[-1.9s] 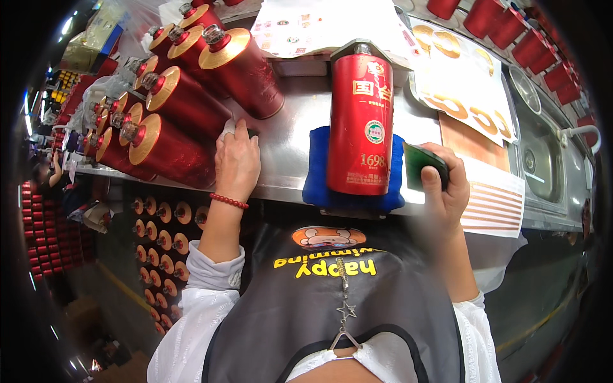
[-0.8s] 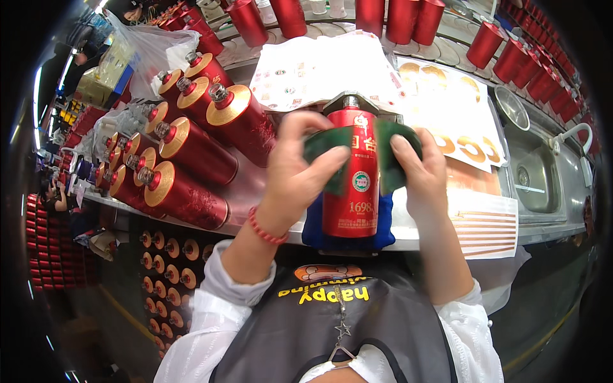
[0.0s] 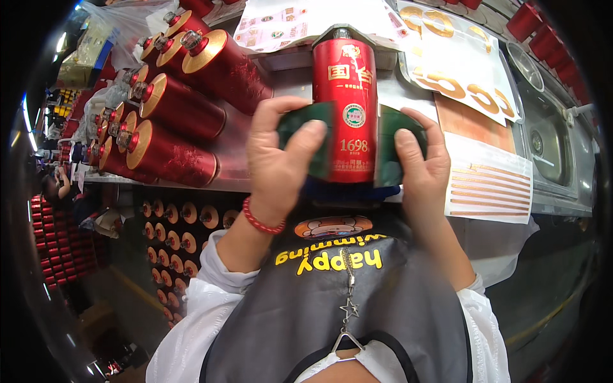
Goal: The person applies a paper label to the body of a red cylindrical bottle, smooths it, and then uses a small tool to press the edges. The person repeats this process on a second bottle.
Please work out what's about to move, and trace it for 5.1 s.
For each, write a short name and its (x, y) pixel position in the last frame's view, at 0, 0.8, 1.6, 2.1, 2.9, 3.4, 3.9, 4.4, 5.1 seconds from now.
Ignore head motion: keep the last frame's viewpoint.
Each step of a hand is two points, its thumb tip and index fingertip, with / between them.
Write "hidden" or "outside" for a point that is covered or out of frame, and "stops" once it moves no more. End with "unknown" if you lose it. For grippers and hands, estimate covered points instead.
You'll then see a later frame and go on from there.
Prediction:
dark green scraper: (306, 137) (324, 97) hidden hidden hidden (289, 110) stops
dark green scraper: (397, 144) (375, 104) hidden hidden hidden hidden hidden hidden hidden
thin gold label strip: hidden hidden hidden hidden (472, 137) (435, 156) (367, 180) (348, 176) (338, 172)
left hand: (325, 126)/(315, 104) (331, 83)/(322, 66) (275, 121)/(262, 96) (294, 151)/(295, 120) (321, 186)/(299, 125) (337, 178)/(309, 123) (353, 178)/(346, 172) (313, 168)/(318, 177) (298, 164)/(301, 170)
right hand: (398, 130)/(397, 112) (373, 92)/(376, 76) (485, 226)/(482, 215) (485, 169)/(477, 157) (477, 138)/(483, 138) (442, 167)/(450, 162) (382, 192)/(396, 185) (374, 183)/(385, 178) (371, 175)/(386, 173)

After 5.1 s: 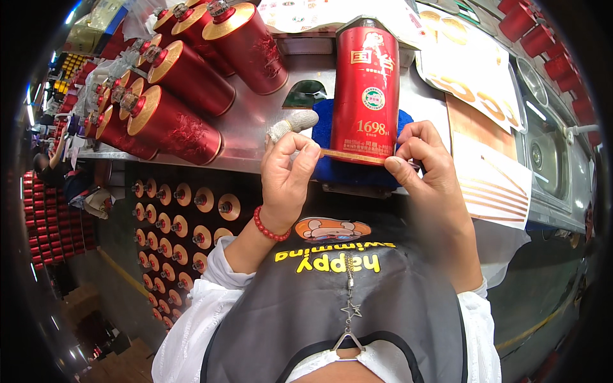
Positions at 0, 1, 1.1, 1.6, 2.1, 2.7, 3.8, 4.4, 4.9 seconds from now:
thin gold label strip: (353, 157) (366, 159) (366, 159) (366, 161) (368, 161) (366, 161) (368, 158) (374, 159) (378, 159)
left hand: (313, 145)/(315, 153) (358, 151)/(332, 106) (359, 150)/(333, 106) (357, 151)/(332, 105) (361, 152)/(332, 103) (352, 150)/(333, 104) (350, 161)/(336, 110) (347, 153)/(339, 106) (338, 147)/(335, 109)

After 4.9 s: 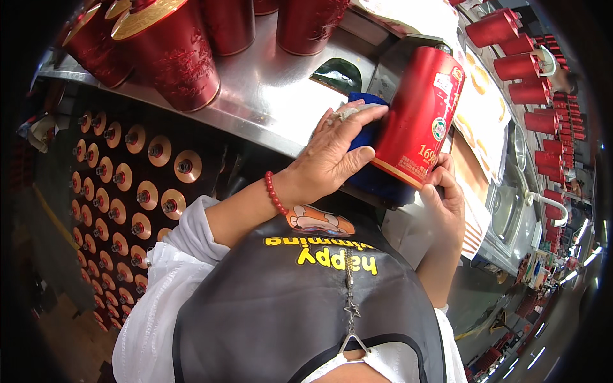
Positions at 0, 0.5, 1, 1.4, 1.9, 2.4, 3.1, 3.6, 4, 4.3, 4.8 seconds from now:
thin gold label strip: (397, 173) (404, 182) (400, 179) (408, 184) (403, 182) (404, 181) (405, 181) (398, 176) (403, 180) stops
left hand: (372, 150)/(378, 109) (369, 230)/(392, 184) (360, 180)/(385, 186) (374, 200)/(395, 198) (366, 177)/(387, 180) (369, 183)/(392, 193) (371, 180)/(383, 193) (357, 176)/(369, 189) (371, 180)/(382, 193) (368, 182)/(385, 193) (374, 182)/(398, 184)
right hand: (420, 188)/(425, 192) (416, 188)/(420, 190) (418, 190)/(419, 192) (421, 195)/(423, 198) (431, 197)/(432, 201) (420, 189)/(421, 192) (417, 185)/(420, 190) (419, 188)/(421, 193) (419, 189)/(420, 193) (417, 187)/(418, 191) (413, 184)/(416, 189)

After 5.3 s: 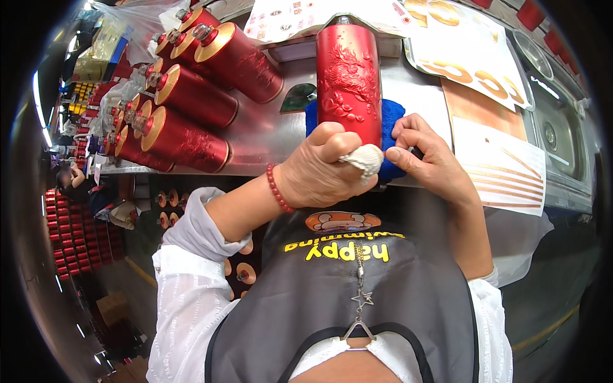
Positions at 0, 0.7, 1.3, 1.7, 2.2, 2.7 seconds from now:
dark green scraper: (416, 153) (418, 153) (403, 157) (401, 157) (402, 158) hidden
left hand: (357, 171)/(371, 168) (355, 162)/(372, 157) (345, 146)/(317, 98) (347, 148)/(315, 105) (349, 144)/(317, 99) (338, 149)/(311, 102)
right hand: (387, 155)/(402, 157) (394, 158)/(398, 144) (384, 178)/(373, 146) stops

